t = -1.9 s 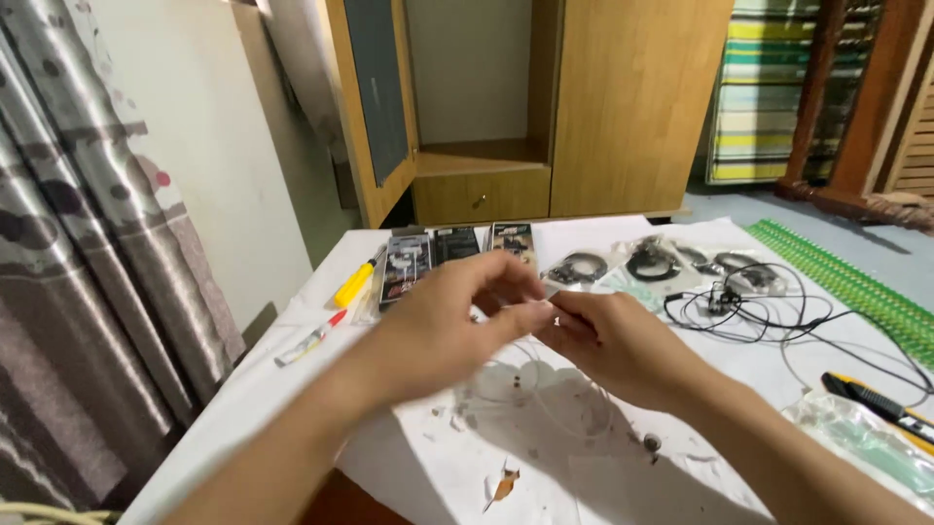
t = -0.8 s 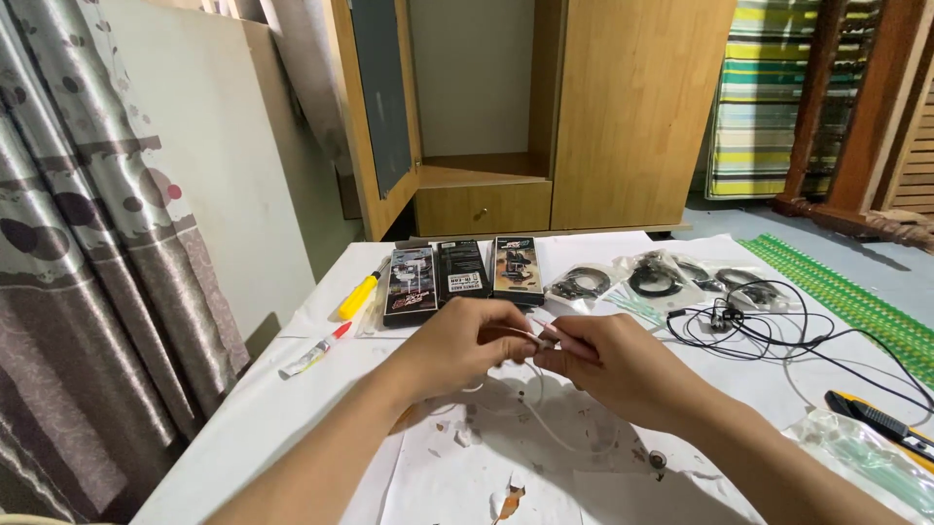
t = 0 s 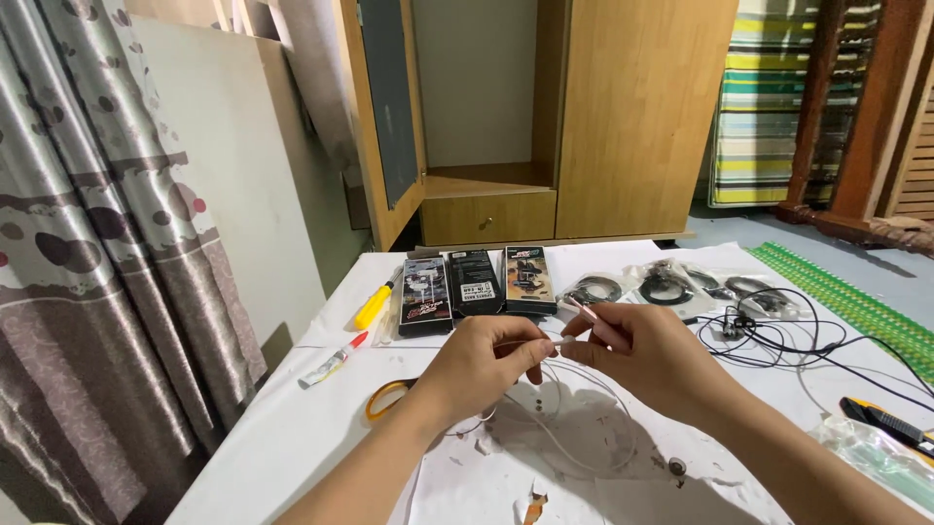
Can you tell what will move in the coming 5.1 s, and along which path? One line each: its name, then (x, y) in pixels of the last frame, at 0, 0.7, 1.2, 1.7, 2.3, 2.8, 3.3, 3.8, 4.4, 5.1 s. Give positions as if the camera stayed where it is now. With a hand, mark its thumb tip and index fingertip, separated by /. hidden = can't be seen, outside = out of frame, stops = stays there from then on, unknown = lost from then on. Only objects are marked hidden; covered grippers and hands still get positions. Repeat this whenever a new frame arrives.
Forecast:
right hand: (568, 354)/(571, 342) (590, 313)/(570, 324) (564, 349)/(556, 324) (562, 347)/(568, 340) (568, 347)/(574, 340) (562, 360)/(570, 348) (570, 348)/(576, 339) (564, 365)/(570, 354) (563, 351)/(576, 356) (564, 361)/(573, 363)

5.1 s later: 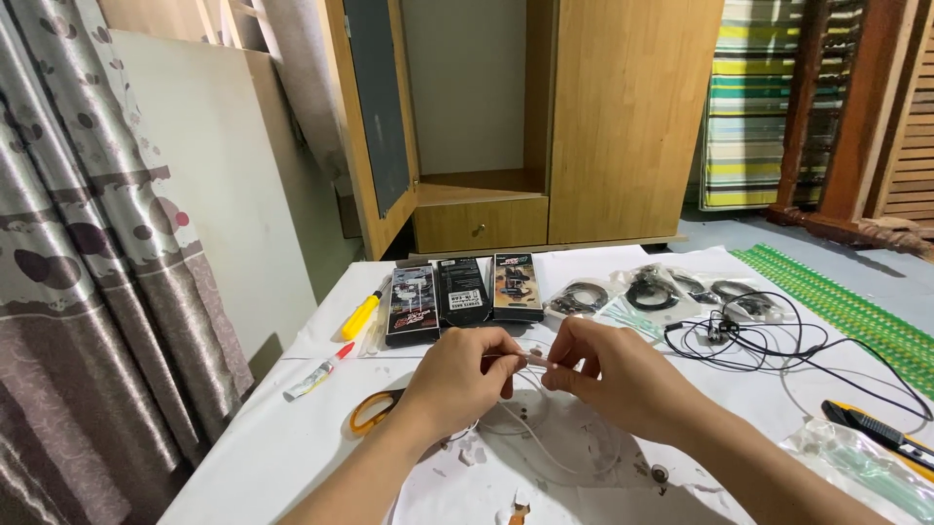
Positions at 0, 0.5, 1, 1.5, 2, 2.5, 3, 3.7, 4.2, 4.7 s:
left hand: (518, 358)/(522, 373) (518, 360)/(521, 376) (520, 359)/(521, 376) (520, 351)/(518, 376) (519, 350)/(519, 372) (521, 348)/(518, 379) (515, 347)/(503, 380) (511, 340)/(510, 368) stops

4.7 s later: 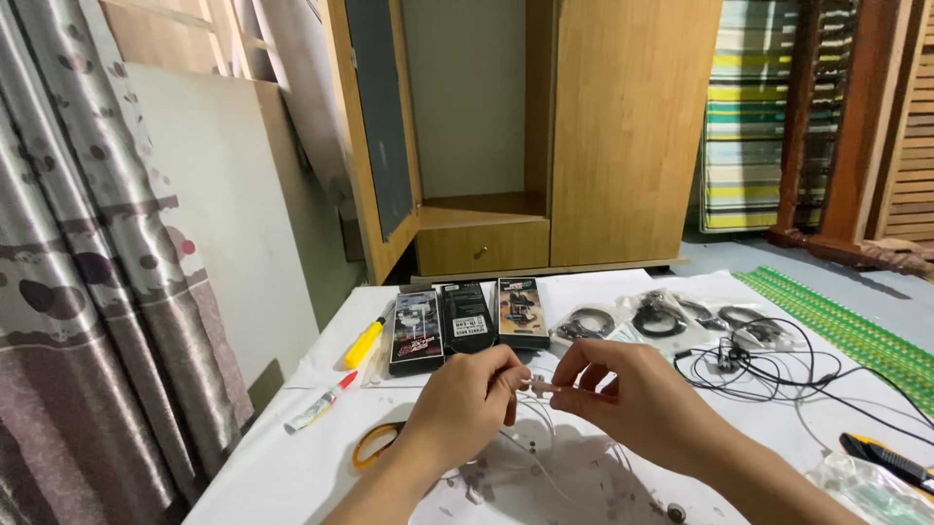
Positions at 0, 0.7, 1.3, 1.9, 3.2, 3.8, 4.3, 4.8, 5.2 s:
white wired earphones: (536, 386) (538, 387) (540, 390) (538, 389) (542, 369) stops
left hand: (521, 371)/(518, 395) (524, 373)/(519, 397) (525, 370)/(514, 403) (523, 364)/(511, 405) (265, 218)/(314, 249) (292, 289)/(300, 296) (218, 301)/(224, 311) unknown
right hand: (553, 398)/(560, 400) (556, 398)/(567, 398) (558, 403)/(565, 402) (548, 391)/(545, 397) (555, 376)/(558, 384) stops

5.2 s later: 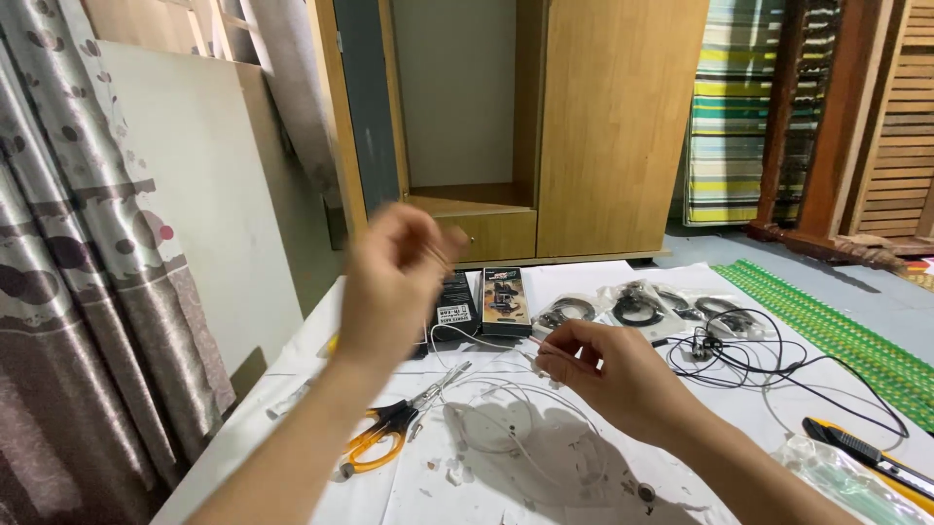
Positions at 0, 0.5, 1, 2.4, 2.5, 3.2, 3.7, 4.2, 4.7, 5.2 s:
left hand: (452, 242)/(440, 247) (519, 339)/(517, 343) (514, 362)/(522, 369) (518, 361)/(519, 370) (514, 359)/(518, 368) (516, 357)/(516, 367) (517, 359)/(516, 371) (515, 354)/(511, 373) stops
right hand: (540, 360)/(543, 369) (541, 366)/(542, 366) (527, 377)/(530, 377) (530, 373)/(519, 367) (532, 374)/(521, 366) (533, 377)/(525, 357) (538, 367)/(550, 354) (536, 368)/(541, 364) (533, 376)/(544, 371) (532, 384)/(530, 371)

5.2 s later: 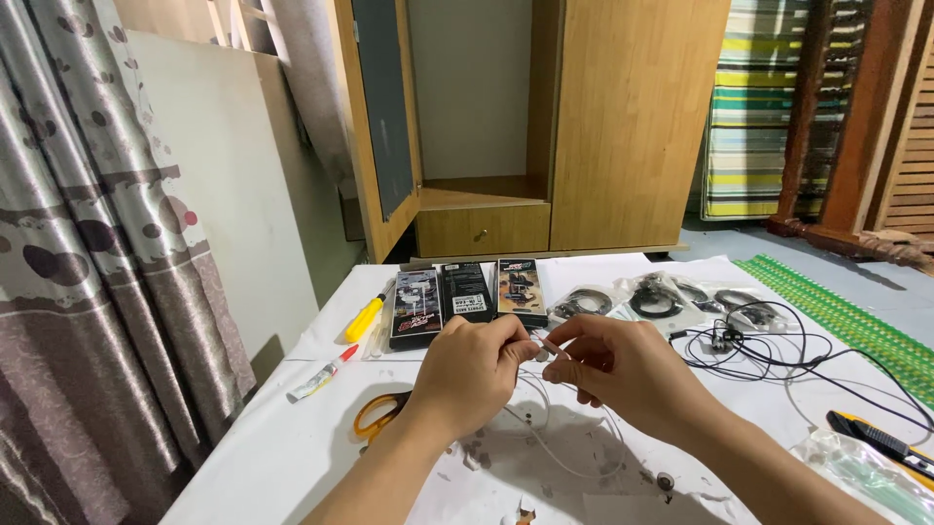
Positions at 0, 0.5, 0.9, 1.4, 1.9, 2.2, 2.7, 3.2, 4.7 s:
right hand: (548, 373)/(546, 360) (548, 372)/(548, 359) (548, 372)/(542, 356) (548, 379)/(540, 355) (546, 381)/(538, 348) (546, 380)/(538, 347) (548, 383)/(539, 349) (548, 386)/(540, 350) (550, 371)/(547, 340)

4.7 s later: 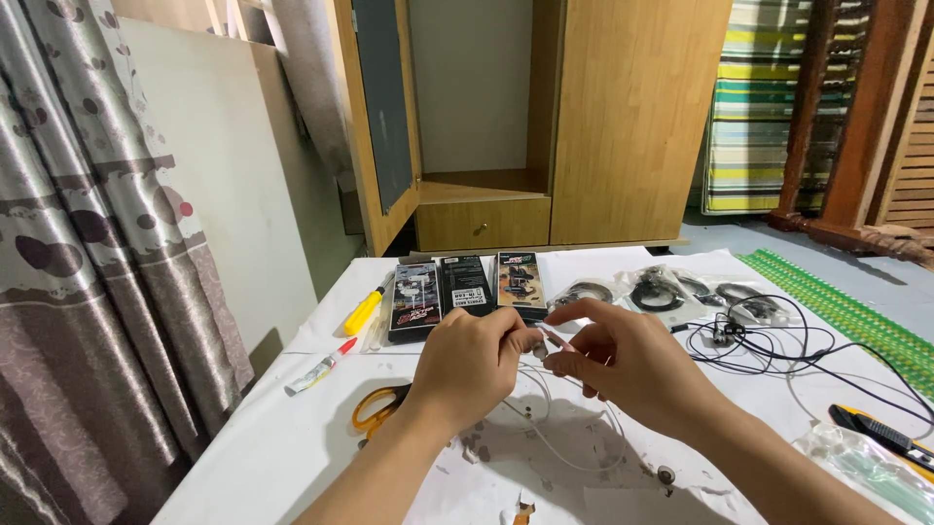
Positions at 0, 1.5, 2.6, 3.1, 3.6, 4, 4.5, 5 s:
left hand: (534, 330)/(519, 351) (535, 325)/(537, 337) (536, 324)/(528, 361) (537, 324)/(528, 359) (540, 328)/(533, 364) (541, 327)/(539, 363) (544, 331)/(538, 363) (542, 328)/(544, 354)
right hand: (550, 363)/(547, 332) (556, 344)/(551, 316) (557, 347)/(547, 325) (556, 344)/(547, 326) (554, 352)/(550, 329) (562, 341)/(561, 322) (553, 352)/(555, 323) (560, 342)/(562, 332)

